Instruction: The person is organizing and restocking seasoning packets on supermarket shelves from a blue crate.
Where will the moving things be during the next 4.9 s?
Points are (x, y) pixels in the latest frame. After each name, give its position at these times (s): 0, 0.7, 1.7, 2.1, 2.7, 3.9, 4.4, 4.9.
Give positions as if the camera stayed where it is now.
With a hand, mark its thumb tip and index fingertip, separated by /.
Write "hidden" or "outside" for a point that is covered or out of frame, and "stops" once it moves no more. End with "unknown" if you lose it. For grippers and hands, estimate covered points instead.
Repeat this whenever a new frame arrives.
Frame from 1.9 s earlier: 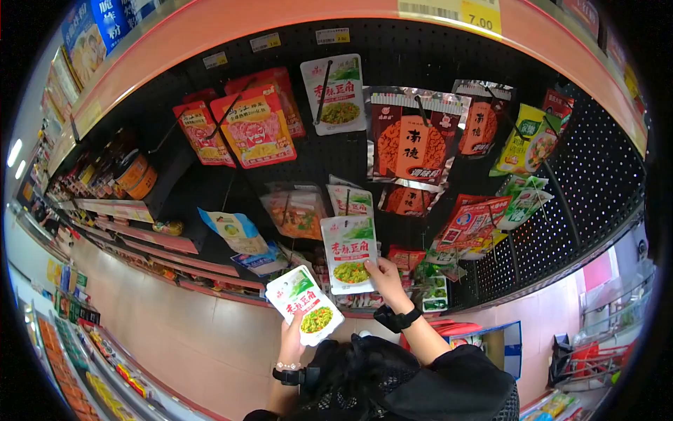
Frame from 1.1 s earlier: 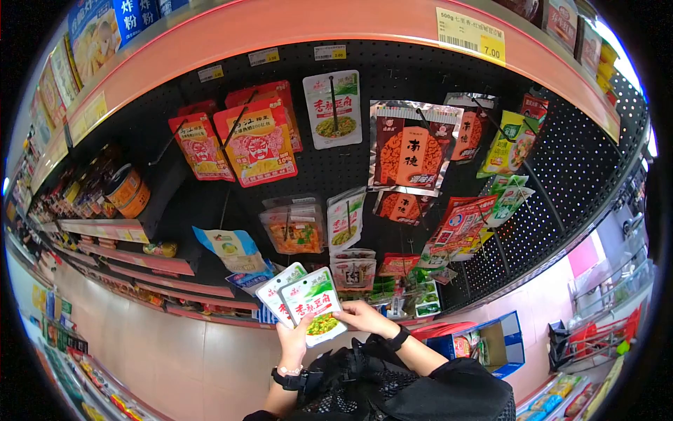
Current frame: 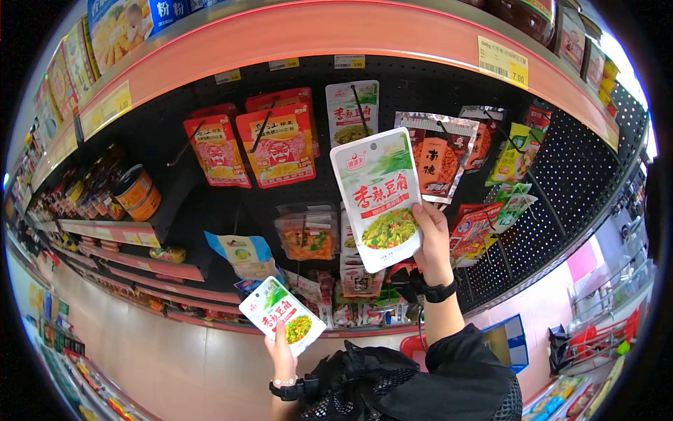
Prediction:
white and green spicy bean packet: (380, 200) (353, 141) (367, 116) (367, 116) (367, 116) hidden hidden hidden
bunch of white and green spicy bean packets: (282, 316) (258, 330) (349, 190) (356, 189) (358, 183) (353, 141) stops
left hand: (278, 319)/(280, 312) (255, 334)/(256, 327) (359, 201)/(357, 188) (367, 198)/(366, 184) (370, 188)/(367, 175) (341, 244)/(348, 243) (331, 286)/(338, 285) (456, 329)/(457, 327)
right hand: (416, 203)/(402, 197) (376, 161)/(373, 149) (471, 302)/(464, 300) (463, 304)/(457, 301) (457, 303)/(450, 300) (449, 382)/(470, 374) (448, 380)/(471, 373) (469, 380)/(477, 370)

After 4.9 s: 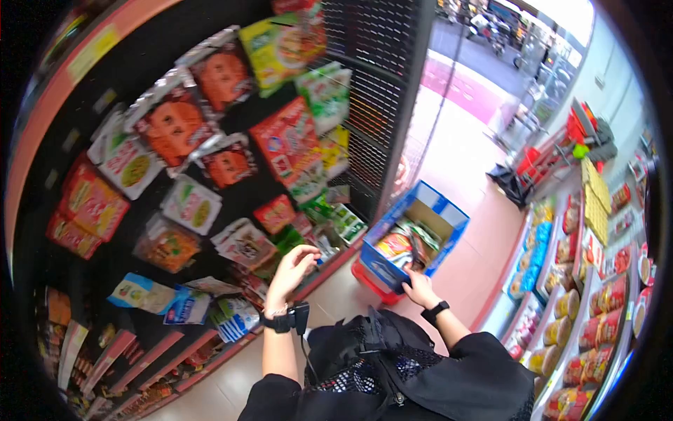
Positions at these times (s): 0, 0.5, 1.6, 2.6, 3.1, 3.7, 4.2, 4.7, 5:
dark red Nande seasoning packets: hidden hidden hidden (425, 237) (429, 211) (419, 233) (404, 244) (332, 256) (320, 259)
dark red Nande seasoning packets: hidden hidden hidden hidden (433, 208) (415, 231) (403, 237) (304, 255) (271, 266)
left hand: (313, 253)/(317, 249) (409, 277)/(411, 252) (394, 275)/(400, 254) (396, 279)/(400, 261) (435, 247)/(428, 227) (449, 259)/(432, 243) (399, 266)/(388, 244) (312, 273)/(306, 261) (274, 282)/(272, 269)
right hand: (404, 283)/(407, 267) (445, 269)/(443, 262) (416, 240)/(416, 241) (430, 224)/(429, 228) (464, 220)/(461, 215) (439, 270)/(440, 238) (444, 255)/(426, 252) (343, 263)/(343, 251) (334, 262)/(331, 253)

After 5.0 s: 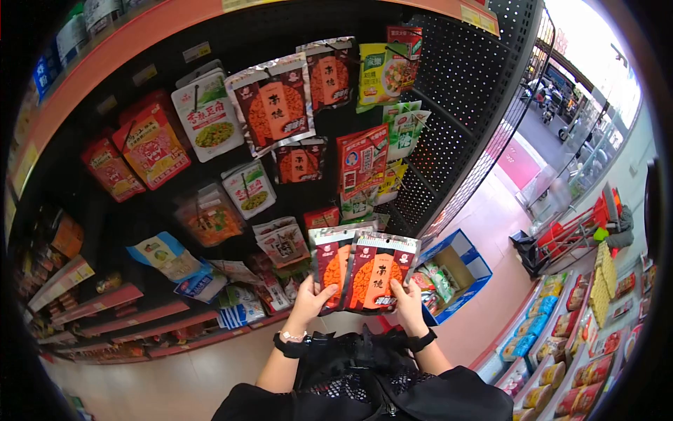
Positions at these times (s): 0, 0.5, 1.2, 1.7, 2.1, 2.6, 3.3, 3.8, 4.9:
dark red Nande seasoning packets: (381, 274) (363, 248) (365, 112) (364, 106) (356, 103) (364, 111) (354, 107) (341, 85) (341, 86)
dark red Nande seasoning packets: (334, 268) (256, 287) (255, 264) (275, 257) (271, 258) (274, 256) (270, 263) (264, 270) (281, 153)
left hand: (336, 284)/(333, 272) (252, 304)/(245, 292) (255, 279)/(246, 269) (272, 268)/(265, 259) (270, 268)/(263, 260) (272, 266)/(265, 258) (268, 272)/(261, 265) (263, 282)/(254, 274) (270, 180)/(268, 176)
right hand: (393, 279)/(391, 271) (374, 254)/(374, 250) (392, 100)/(388, 92) (393, 94)/(388, 89) (387, 90)/(382, 86) (389, 95)/(384, 89) (378, 92)/(374, 87) (363, 98)/(377, 83) (321, 156)/(321, 135)

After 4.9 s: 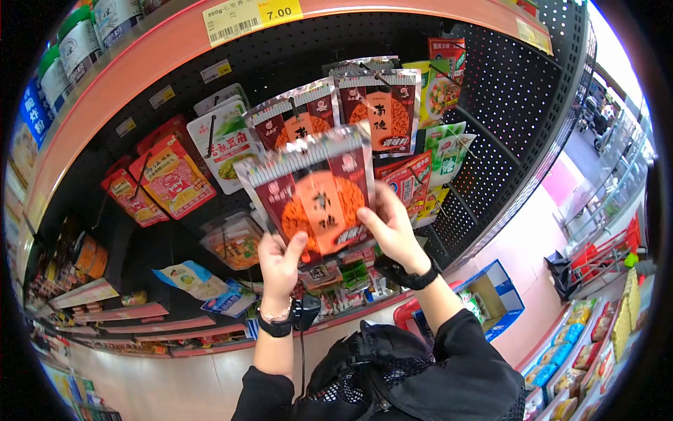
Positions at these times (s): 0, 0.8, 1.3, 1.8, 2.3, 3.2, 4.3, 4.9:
dark red Nande seasoning packets: (314, 197) (319, 180) (298, 134) (304, 141) stops
left hand: (301, 237)/(299, 230) (304, 206)/(302, 191) (301, 179)/(294, 167) (366, 259)/(368, 257) (368, 296)/(372, 294) (465, 328)/(462, 312) (459, 324)/(467, 307) (459, 328)/(466, 310)
right hand: (358, 209)/(359, 183) (368, 188)/(366, 151) (430, 241)/(421, 241) (451, 341)/(462, 332) (447, 346)/(467, 328) (495, 320)/(493, 312) (469, 307)/(469, 308) (489, 293)/(488, 292)

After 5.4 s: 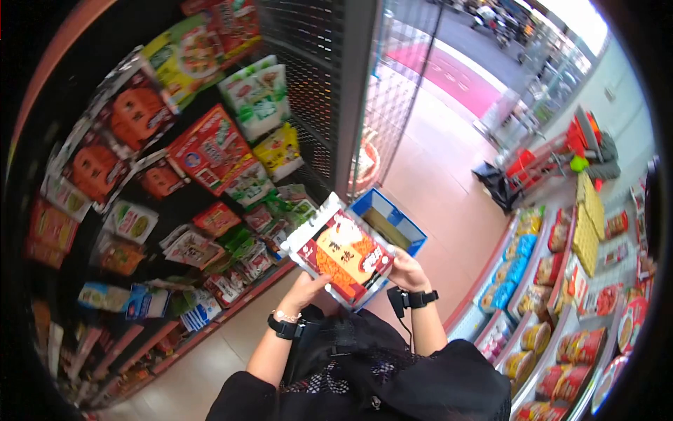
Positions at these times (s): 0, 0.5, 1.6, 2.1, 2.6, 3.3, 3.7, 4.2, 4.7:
dark red Nande seasoning packet: (340, 253) (342, 300) (215, 295) (181, 286) (171, 222) (167, 203) (167, 187) (162, 183) (162, 183)
left hand: (328, 269)/(331, 254) (323, 325)/(327, 311) (163, 295)/(167, 294) (131, 285)/(132, 278) (147, 249)/(130, 225) (148, 211)/(130, 187) (151, 203)/(133, 178) (193, 245)/(195, 233) (226, 284)/(229, 276)
right hand: (395, 256)/(379, 244) (345, 312)/(338, 299) (210, 309)/(209, 298) (168, 297)/(168, 287) (160, 232)/(164, 227) (160, 207)/(163, 204) (176, 200)/(175, 191) (257, 224)/(252, 222) (322, 306)/(340, 297)

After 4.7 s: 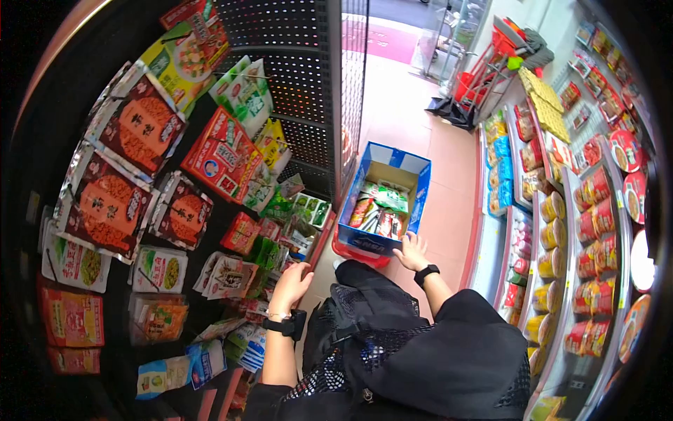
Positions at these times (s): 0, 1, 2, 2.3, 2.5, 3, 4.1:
dark red Nande seasoning packet: hidden hidden hidden hidden (383, 217) (397, 173) (302, 334)
dark red Nande seasoning packet: hidden hidden hidden hidden hidden (441, 192) (304, 340)
left hand: (312, 271)/(308, 264) (375, 241)/(372, 213) (375, 247)/(368, 225) (375, 252)/(369, 229) (375, 253)/(371, 231) (390, 216)/(394, 203) (294, 355)/(277, 351)
right hand: (394, 250)/(403, 235) (404, 176)/(401, 176) (384, 216)/(384, 222) (381, 210)/(387, 214) (383, 196)/(383, 195) (444, 173)/(443, 167) (329, 314)/(315, 312)

